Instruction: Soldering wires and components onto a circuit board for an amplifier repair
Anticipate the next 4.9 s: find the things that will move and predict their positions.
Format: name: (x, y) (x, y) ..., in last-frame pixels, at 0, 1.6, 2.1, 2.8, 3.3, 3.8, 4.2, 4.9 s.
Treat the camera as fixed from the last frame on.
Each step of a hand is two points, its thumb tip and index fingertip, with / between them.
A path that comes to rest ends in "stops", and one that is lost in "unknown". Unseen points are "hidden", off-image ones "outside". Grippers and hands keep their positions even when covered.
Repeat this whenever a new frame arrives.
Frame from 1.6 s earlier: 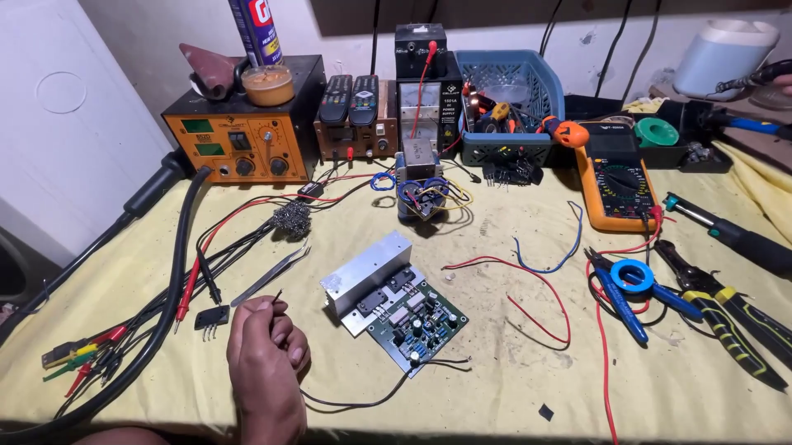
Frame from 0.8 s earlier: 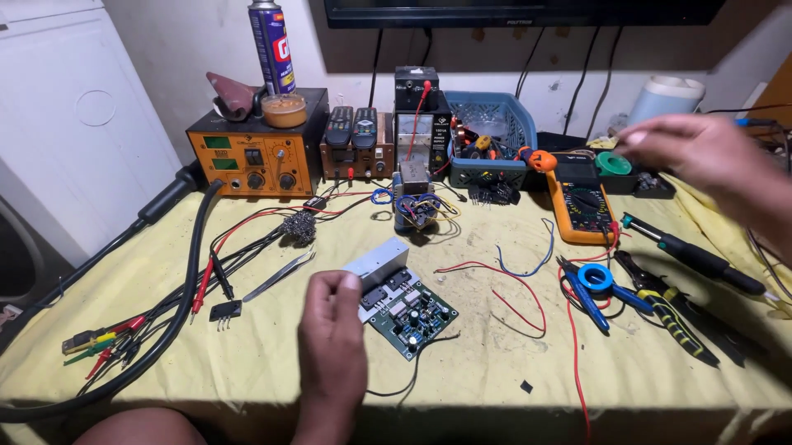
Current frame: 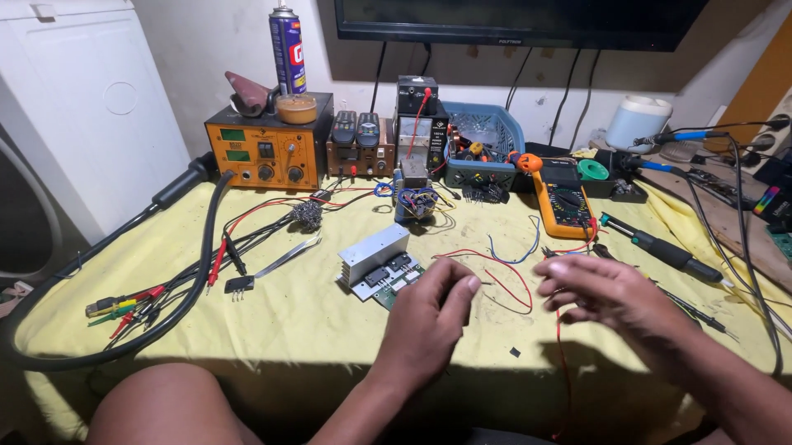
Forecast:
yellow and black wire stripper: hidden hidden (677, 420) (672, 379) (601, 290) (541, 330) (518, 327) (521, 337)
thin black wire: hidden (447, 367) (448, 364) (450, 368) (452, 358) (460, 363) (462, 362) (466, 371)
left hand: (478, 286)/(471, 301) (452, 304)/(456, 323) (452, 300)/(455, 319) (451, 306)/(454, 324) (452, 296)/(453, 312) (470, 285)/(471, 306) (474, 278)/(477, 300) (480, 291)/(484, 306)

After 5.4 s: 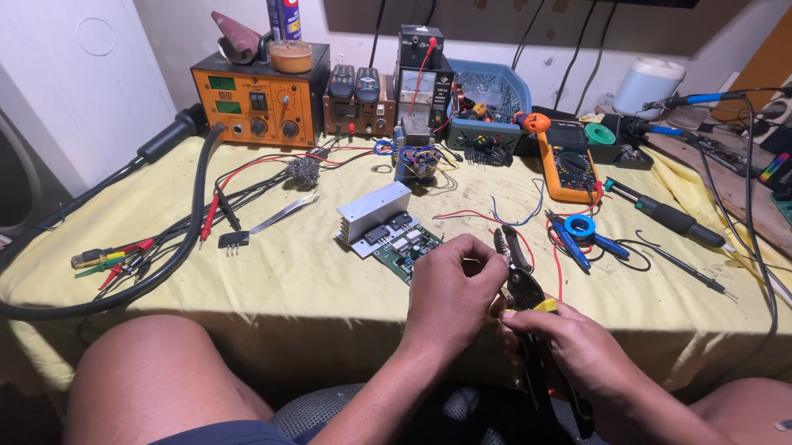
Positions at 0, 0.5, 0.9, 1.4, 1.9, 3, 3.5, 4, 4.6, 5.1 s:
yellow and black wire stripper: (532, 309) (548, 327) (544, 328) (537, 320) (533, 317) (528, 313) stops
thin black wire: (461, 283) (455, 243) hidden hidden hidden hidden hidden hidden hidden hidden
left hand: (495, 263)/(497, 278) (515, 280)/(515, 294) (512, 249)/(513, 272) (504, 248)/(505, 270) (500, 249)/(502, 268) (491, 246)/(493, 265) stops
right hand: (504, 314)/(513, 328) (519, 334)/(533, 361) (521, 341)/(513, 335) (514, 335)/(510, 338) (508, 329)/(513, 334) (504, 326)/(517, 330) (504, 323)/(515, 327) (506, 323)/(516, 326) (502, 322)/(512, 330) (500, 324)/(508, 329)

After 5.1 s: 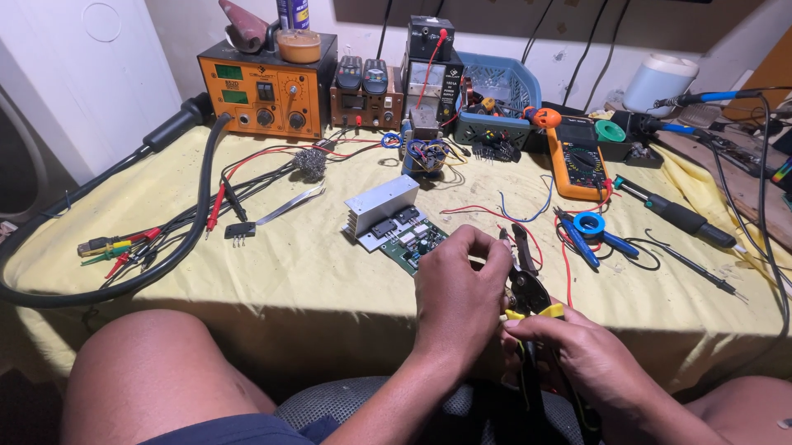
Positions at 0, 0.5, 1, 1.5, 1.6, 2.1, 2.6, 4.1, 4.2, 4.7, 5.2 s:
yellow and black wire stripper: (533, 310) (536, 312) (541, 312) (546, 314) (549, 317) (562, 297) (570, 297) (593, 296) (583, 298) (573, 290) (617, 240)
thin black wire: hidden hidden hidden hidden hidden (482, 343) (490, 339) (483, 349) (484, 352) (494, 360) (484, 340)
left hand: (499, 243)/(502, 264) (499, 244)/(503, 266) (498, 246)/(499, 264) (497, 251)/(499, 260) (494, 256)/(501, 268) (536, 238)/(512, 259) (542, 233)/(511, 253) (526, 262)/(512, 255) (535, 267)/(525, 256) (537, 282)/(550, 277) (497, 259)/(498, 259)
right hand: (510, 322)/(518, 327) (510, 323)/(520, 331) (513, 328)/(518, 324) (519, 332)/(531, 320) (521, 332)/(532, 320) (534, 321)/(539, 307) (537, 316)/(543, 301) (553, 296)/(558, 307) (547, 300)/(560, 313) (540, 303)/(548, 300) (595, 260)/(599, 204)

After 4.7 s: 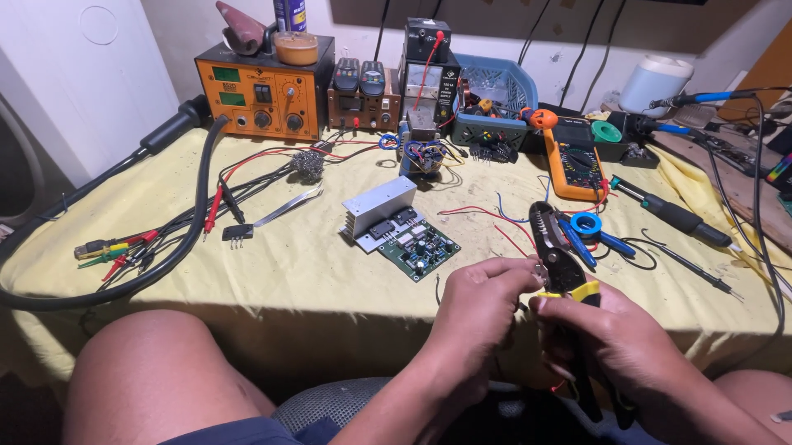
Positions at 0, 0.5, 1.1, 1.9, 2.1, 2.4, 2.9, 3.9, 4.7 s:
yellow and black wire stripper: (569, 288) (614, 238) (644, 252) (658, 263) stops
thin black wire: (493, 358) (482, 339) (486, 323) (477, 323) (476, 323) (483, 323) (466, 310) (467, 316) (504, 257)
left hand: (534, 281)/(548, 276) (495, 258)/(495, 258) (481, 240)/(485, 250) (482, 245)/(492, 258) (484, 245)/(494, 258) (490, 245)/(497, 265) (507, 259)/(507, 270) (494, 248)/(491, 271) (509, 260)/(498, 269)
right hand: (537, 301)/(546, 299) (592, 259)/(595, 204) (630, 258)/(664, 253) (514, 257)/(507, 250) (511, 256)/(505, 248) (511, 253)/(506, 256) (518, 262)/(517, 272) (516, 256)/(510, 251) (517, 261)/(532, 274)

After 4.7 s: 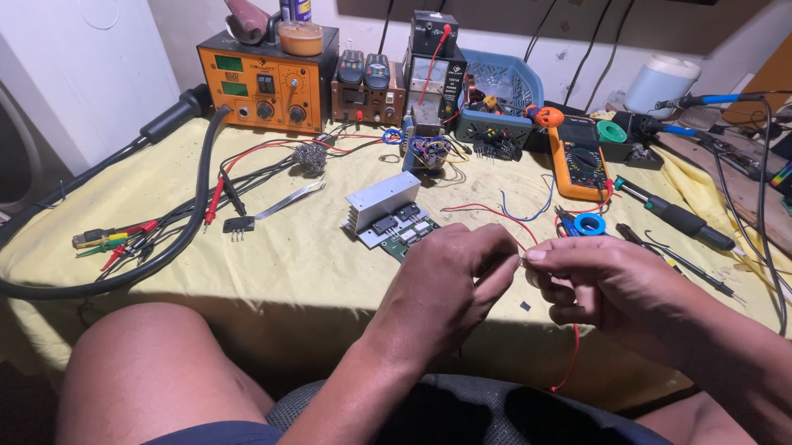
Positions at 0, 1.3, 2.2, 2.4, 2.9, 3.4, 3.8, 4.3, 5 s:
thin black wire: (514, 257) (480, 289) (471, 309) (473, 308) (485, 272) (515, 238) (578, 236) (561, 245) (510, 245)
amplifier circuit board with heatsink: (394, 216) (394, 216) (394, 216) (394, 216) (394, 216) (394, 216) (424, 224) (447, 175) (438, 224)
left hand: (520, 260)/(509, 269) (509, 256)/(496, 269) (494, 249)/(490, 271) (500, 254)/(498, 272) (507, 249)/(500, 258) (462, 181)/(455, 180) (407, 202)/(396, 187) (412, 168)/(390, 158) (412, 192)/(400, 193)
right hand: (526, 261)/(541, 274) (518, 261)/(523, 272) (513, 257)/(509, 251) (513, 250)/(513, 258) (525, 240)/(518, 259) (503, 262)/(484, 276) (558, 254)/(534, 263) (556, 250)/(532, 252) (506, 226)/(491, 223)

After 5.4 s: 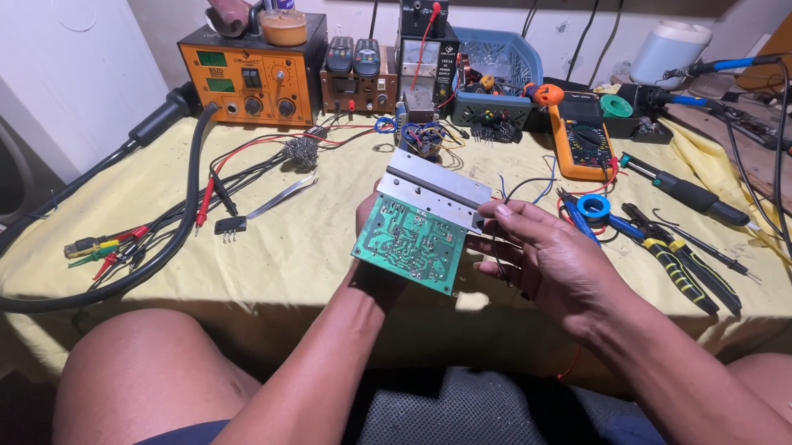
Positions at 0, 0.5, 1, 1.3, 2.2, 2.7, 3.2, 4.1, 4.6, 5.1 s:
thin black wire: (501, 235) (490, 234) (459, 201) (448, 208) (485, 187) (497, 167) (525, 163) stops
black and teal desoldering pump: (683, 190) (683, 190) (683, 190) (683, 190) (683, 190) (668, 182) (657, 176) (543, 236) (543, 277) (500, 269)
left hand: (405, 194)/(393, 189) (410, 192)/(399, 180) (400, 187)/(392, 169) (378, 195)/(391, 178) (403, 216)/(379, 184) (399, 217)/(372, 184) (396, 209)/(375, 181) (527, 195)/(529, 205) (552, 264)/(546, 251) (499, 181)/(508, 271)
right hand: (496, 212)/(479, 211) (494, 212)/(477, 210) (480, 188)/(469, 188) (473, 195)/(463, 196) (501, 162)/(498, 171) (518, 144)/(518, 151) (660, 187)/(674, 168) (535, 223)/(540, 196) (612, 206)/(572, 211) (574, 270)/(556, 261)

